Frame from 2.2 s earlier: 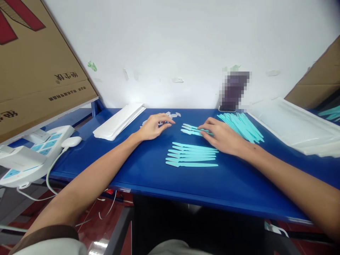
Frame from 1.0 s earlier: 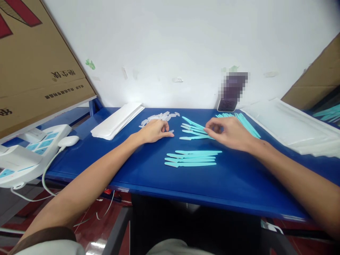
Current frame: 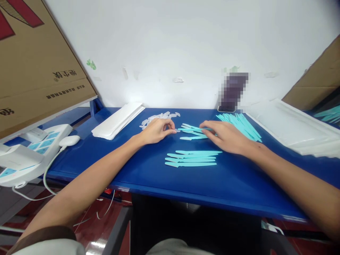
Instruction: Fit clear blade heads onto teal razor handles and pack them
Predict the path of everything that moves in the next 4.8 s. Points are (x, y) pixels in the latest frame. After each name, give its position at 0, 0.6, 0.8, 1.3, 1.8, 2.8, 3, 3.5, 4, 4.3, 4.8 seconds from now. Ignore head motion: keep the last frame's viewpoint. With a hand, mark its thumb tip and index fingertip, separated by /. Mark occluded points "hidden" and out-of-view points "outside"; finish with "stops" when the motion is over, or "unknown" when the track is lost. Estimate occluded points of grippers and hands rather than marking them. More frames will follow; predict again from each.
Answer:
teal razor handle: (198, 152) (198, 152) (198, 152) (198, 152) (196, 151) (202, 126) (201, 123) (198, 130) (195, 132) (198, 131) hidden
clear blade head: hidden hidden hidden hidden hidden (172, 130) (172, 127) (176, 131) (182, 130) hidden hidden
left hand: (177, 132)/(174, 132) (176, 131)/(174, 131) (181, 132)/(177, 133) (165, 116)/(166, 118) (164, 123)/(164, 122) (174, 132)/(174, 132) (170, 130)/(176, 128) (172, 131)/(178, 129) (182, 130)/(183, 129) (163, 119)/(163, 121) (168, 126)/(172, 127)
right hand: (204, 131)/(200, 131) (205, 130)/(201, 131) (201, 131)/(197, 132) (201, 136)/(199, 134) (198, 152)/(203, 154) (204, 129)/(207, 133) (204, 127)/(203, 128) (203, 129)/(200, 129) (199, 131)/(196, 133) (202, 133)/(196, 131) (196, 154)/(198, 155)

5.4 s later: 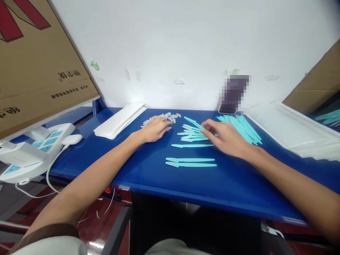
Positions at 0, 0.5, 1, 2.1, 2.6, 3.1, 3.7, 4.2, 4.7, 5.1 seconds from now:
teal razor handle: (191, 165) (191, 165) (191, 165) (191, 165) (191, 165) (191, 165) (191, 165) (190, 165) (194, 155) (200, 128)
teal razor handle: (190, 160) (190, 160) (190, 160) (190, 160) (190, 160) (190, 160) (190, 160) (189, 162) (194, 153) (199, 129)
teal razor handle: (193, 146) (193, 146) (193, 146) (193, 146) (196, 143) (196, 130) (197, 135) hidden hidden hidden
clear blade head: (171, 125) (179, 123) (182, 123) hidden hidden hidden hidden hidden hidden hidden
left hand: (169, 128)/(173, 127) (179, 123)/(176, 122) (182, 123)/(177, 121) (161, 126)/(162, 127) (176, 118)/(173, 116) (174, 118)/(170, 118) (174, 125)/(175, 124) (162, 125)/(165, 125) (169, 124)/(172, 121) (171, 126)/(176, 125)
right hand: (202, 131)/(201, 132) (204, 130)/(197, 127) (204, 131)/(196, 129) (199, 142)/(199, 140) (200, 147)/(208, 151) (202, 134)/(205, 138) (203, 138)/(205, 140) (195, 165)/(199, 163) (201, 159)/(205, 158) (205, 131)/(207, 136)

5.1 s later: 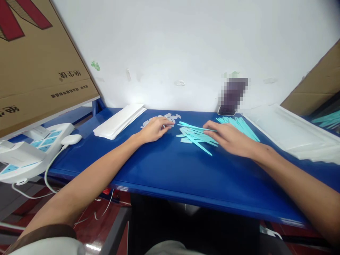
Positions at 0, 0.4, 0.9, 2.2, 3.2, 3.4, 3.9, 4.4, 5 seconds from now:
teal razor handle: (199, 130) (200, 130) (200, 131) (192, 128) hidden hidden hidden hidden hidden
white packing pouch: (120, 120) (120, 120) (120, 120) (120, 120) (120, 120) (120, 120) (120, 120) (122, 119) (122, 105)
left hand: (171, 127)/(176, 126) (177, 126)/(178, 123) (177, 126)/(179, 122) (174, 123)/(174, 120) (185, 128)/(187, 125) (185, 126)/(186, 123) (178, 120)/(180, 116) (135, 116)/(124, 108) (134, 109)/(121, 96)
right hand: (204, 132)/(207, 137) (205, 130)/(206, 137) (204, 131)/(203, 137) (204, 129)/(203, 131) (196, 134)/(192, 130) (194, 134)/(193, 133) (196, 132)/(198, 136) (194, 138)/(197, 128) (197, 142)/(197, 137)

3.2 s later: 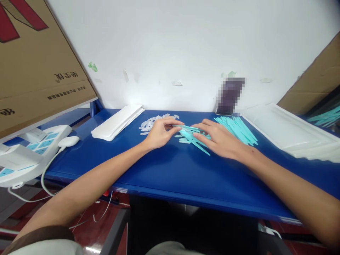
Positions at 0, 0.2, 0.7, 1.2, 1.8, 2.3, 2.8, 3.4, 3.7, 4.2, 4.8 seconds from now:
bunch of capped teal razors: (195, 137) (194, 136) (194, 138) (192, 137) (190, 136) (197, 118) (213, 112) (204, 121) (188, 135) (209, 117) hidden
white packing pouch: (118, 121) (118, 121) (118, 121) (120, 120) (120, 106) (149, 97) (158, 94) (147, 99) (143, 108) (171, 115) (314, 61)
left hand: (183, 128)/(185, 126) (183, 127)/(184, 123) (176, 120)/(178, 117) (133, 118)/(122, 109) (132, 110)/(119, 97) (154, 112)/(145, 91) (159, 112)/(149, 89) (150, 104)/(162, 99) (144, 106)/(157, 102) (170, 113)/(179, 105) (231, 97)/(267, 119)
right hand: (194, 134)/(190, 130) (192, 135)/(191, 134) (194, 132)/(196, 136) (192, 139)/(195, 128) (195, 142)/(196, 137) (192, 127)/(194, 129) (195, 118)/(201, 127) (191, 127)/(202, 135) (190, 140)/(196, 145) (205, 127)/(197, 113) outside/(304, 72)

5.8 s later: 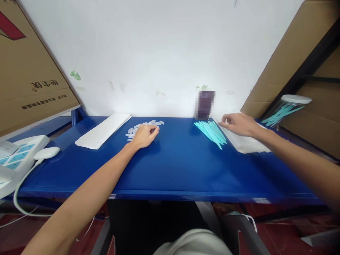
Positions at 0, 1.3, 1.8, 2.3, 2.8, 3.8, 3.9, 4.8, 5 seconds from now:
left hand: (158, 128)/(156, 136) (158, 135)/(160, 134) (161, 139)/(161, 139) (161, 141)/(162, 140) (160, 135)/(165, 139) (164, 148)/(166, 146) (165, 147)/(166, 147) (168, 152)/(170, 148) (167, 154)/(170, 151)
right hand: (219, 121)/(224, 123) (182, 138)/(187, 135) (178, 145)/(180, 145) (176, 150)/(180, 150) (176, 145)/(175, 142) (177, 146)/(175, 145) stops

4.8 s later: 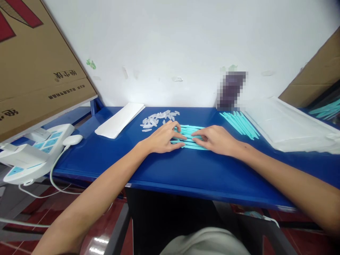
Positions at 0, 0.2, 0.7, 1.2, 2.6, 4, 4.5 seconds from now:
left hand: (185, 145)/(187, 141) (184, 147)/(187, 144) (180, 143)/(182, 135) (174, 130)/(169, 139) (182, 151)/(184, 137) (169, 136)/(178, 133) (168, 136)/(176, 135)
right hand: (195, 139)/(192, 138) (195, 138)/(193, 138) (195, 138)/(194, 140) (194, 138)/(194, 140) (196, 136)/(194, 137) (189, 147)/(186, 142) (189, 150)/(184, 145)

